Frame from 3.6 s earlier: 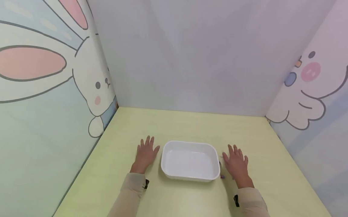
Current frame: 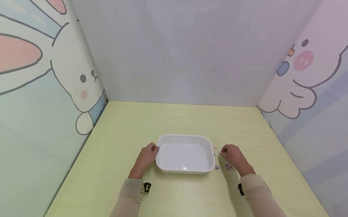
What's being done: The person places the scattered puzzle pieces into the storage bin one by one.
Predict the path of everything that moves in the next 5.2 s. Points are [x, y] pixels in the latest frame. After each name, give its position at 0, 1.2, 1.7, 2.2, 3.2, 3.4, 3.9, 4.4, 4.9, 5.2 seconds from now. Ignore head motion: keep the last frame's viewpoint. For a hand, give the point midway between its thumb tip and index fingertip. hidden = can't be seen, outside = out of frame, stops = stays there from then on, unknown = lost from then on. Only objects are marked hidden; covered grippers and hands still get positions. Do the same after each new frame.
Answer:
small pink and purple puzzle piece: [221, 153] [204, 139] [191, 140] [181, 140] hidden hidden hidden hidden hidden hidden
right hand: [223, 155] [205, 142] [191, 143] [181, 144] [171, 150] [172, 151] [169, 152] stops

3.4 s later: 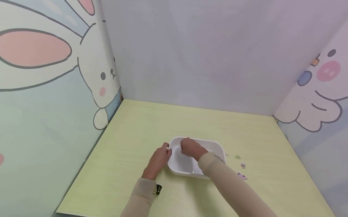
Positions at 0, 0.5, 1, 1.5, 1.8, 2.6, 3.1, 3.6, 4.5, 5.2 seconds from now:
right hand: [184, 153] [181, 154] [180, 154] [181, 153] [180, 154] [184, 147] [190, 144] [201, 143] [221, 143] [230, 148]

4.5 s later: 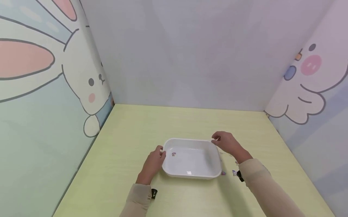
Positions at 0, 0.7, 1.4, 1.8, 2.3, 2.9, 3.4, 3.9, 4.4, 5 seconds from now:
small pale pink puzzle piece: [221, 153] [221, 153] [221, 153] [221, 152] [222, 152] [222, 152] [222, 151] [222, 148] [222, 144] [217, 141]
right hand: [213, 141] [223, 146] [224, 152] [223, 154] [223, 155] [224, 154] [224, 153] [224, 151] [223, 147] [217, 143]

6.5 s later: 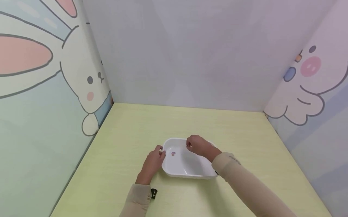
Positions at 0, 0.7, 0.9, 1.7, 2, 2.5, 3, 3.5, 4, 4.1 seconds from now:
small pale pink puzzle piece: [188, 146] [183, 150] [182, 152] hidden hidden hidden hidden [181, 155] stops
right hand: [188, 150] [184, 153] [184, 154] [182, 155] [182, 156] [181, 156] [182, 155] [181, 153] [183, 149] [184, 149]

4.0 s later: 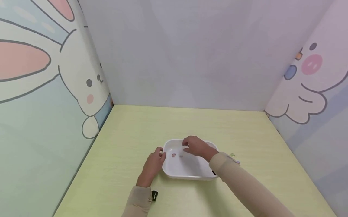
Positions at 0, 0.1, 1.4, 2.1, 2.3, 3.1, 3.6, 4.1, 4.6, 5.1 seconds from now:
right hand: [184, 150] [184, 150] [209, 141] [222, 143] [224, 145] [221, 158] [221, 161] stops

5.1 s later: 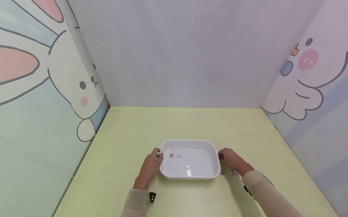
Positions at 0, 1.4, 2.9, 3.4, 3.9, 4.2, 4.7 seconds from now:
small dark purple puzzle piece: [220, 158] [222, 155] [216, 145] [207, 143] [198, 146] [194, 148] [191, 151]
right hand: [219, 163] [223, 159] [217, 147] [208, 146] [198, 150] [195, 152] [191, 155]

